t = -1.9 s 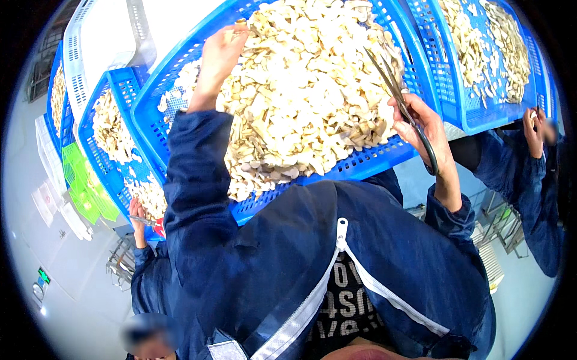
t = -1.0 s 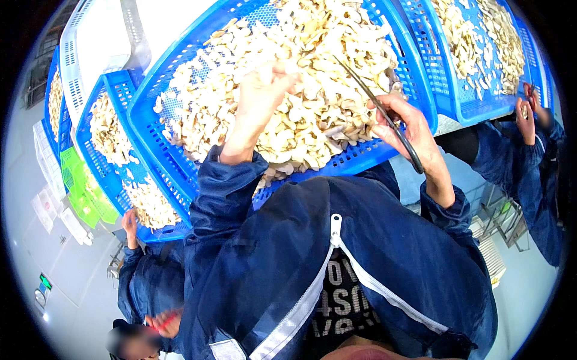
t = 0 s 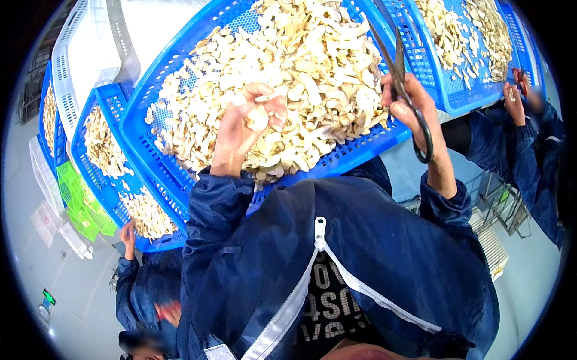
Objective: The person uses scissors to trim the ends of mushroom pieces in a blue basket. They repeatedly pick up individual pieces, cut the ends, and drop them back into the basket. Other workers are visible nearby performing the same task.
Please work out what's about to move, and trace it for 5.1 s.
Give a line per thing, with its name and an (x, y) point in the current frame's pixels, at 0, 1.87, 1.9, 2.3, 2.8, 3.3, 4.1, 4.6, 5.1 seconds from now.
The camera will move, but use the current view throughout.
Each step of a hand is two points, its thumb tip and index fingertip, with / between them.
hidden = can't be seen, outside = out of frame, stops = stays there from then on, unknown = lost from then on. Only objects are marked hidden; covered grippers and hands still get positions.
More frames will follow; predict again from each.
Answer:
black-handled scissors: (400, 85) (313, 111) (310, 100) (335, 46) (302, 130) (341, 80) (364, 101) (330, 126) (322, 118)
left hand: (255, 99)/(266, 96) (232, 143)/(229, 138) (223, 132)/(219, 126) (225, 116)/(202, 99) (231, 165)/(225, 145) (275, 157)/(269, 138) (302, 109)/(295, 99) (261, 106)/(270, 107) (274, 105)/(280, 104)
right hand: (388, 103)/(384, 82) (315, 120)/(319, 111) (310, 108)/(315, 101) (322, 52)/(331, 44) (311, 137)/(306, 123) (348, 95)/(348, 72) (367, 117)/(365, 95) (320, 146)/(321, 123) (315, 135)/(319, 126)

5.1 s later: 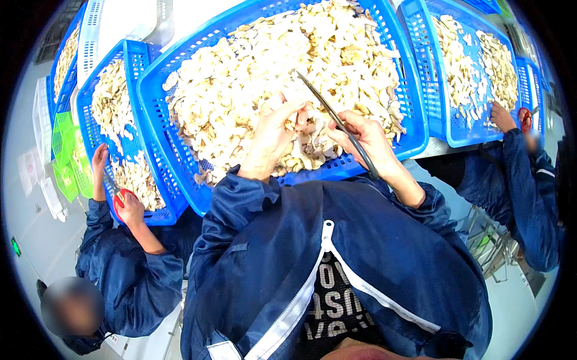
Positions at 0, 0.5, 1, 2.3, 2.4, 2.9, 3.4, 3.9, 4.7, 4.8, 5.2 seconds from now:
black-handled scissors: (339, 122) (381, 113) (372, 114) (387, 141) (421, 136) (430, 125) (431, 129) (390, 119) (371, 113) stops
pale mushroom slice: hidden hidden (300, 50) (323, 122) (328, 121) hidden hidden hidden hidden hidden hidden
pale mushroom slice: hidden hidden hidden hidden hidden hidden (329, 43) (308, 71) hidden hidden hidden
left hand: (300, 99)/(305, 100) (304, 39)/(284, 36) (301, 62)/(296, 62) (320, 121)/(325, 118) (328, 116)/(338, 113) outside (327, 48)/(322, 47) (295, 68)/(313, 73) (251, 88)/(228, 72) (295, 104)/(272, 75) (241, 141)/(234, 119)
right hand: (331, 135)/(334, 130) (369, 127)/(374, 111) (359, 125)/(363, 106) (382, 154)/(383, 136) (407, 142)/(409, 122) (418, 131)/(422, 120) (421, 135)/(425, 124) (380, 134)/(384, 114) (362, 125)/(367, 113) (359, 122)/(363, 110) (358, 120)/(361, 107)

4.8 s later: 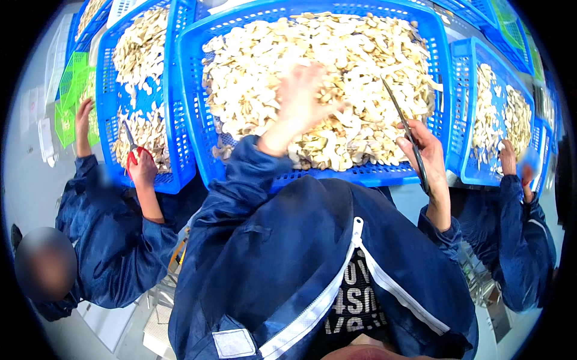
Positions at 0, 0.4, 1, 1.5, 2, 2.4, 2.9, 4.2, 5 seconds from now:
black-handled scissors: (408, 131) (409, 131) (424, 127) (450, 132) (443, 131) (444, 132) (453, 124) stops
left hand: (339, 104)/(326, 69) (274, 124)/(273, 100) (341, 149)/(353, 119) (319, 118)/(336, 103) (242, 100)/(240, 79) (293, 168)/(306, 150) (249, 69)/(235, 52) (250, 146)/(248, 137) (247, 136)/(249, 131)
right hand: (397, 139)/(401, 129) (398, 137)/(401, 126) (414, 131)/(416, 120) (442, 140)/(456, 130) (435, 139)/(452, 128) (433, 138)/(448, 126) (444, 127)/(458, 120) stops

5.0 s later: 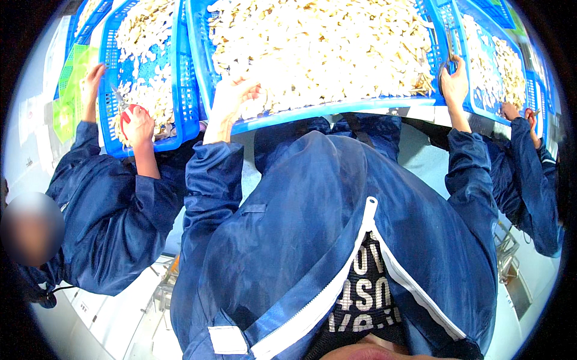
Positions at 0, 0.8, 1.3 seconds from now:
left hand: (255, 77)/(256, 75) (232, 68)/(236, 69) (258, 95)/(249, 91)

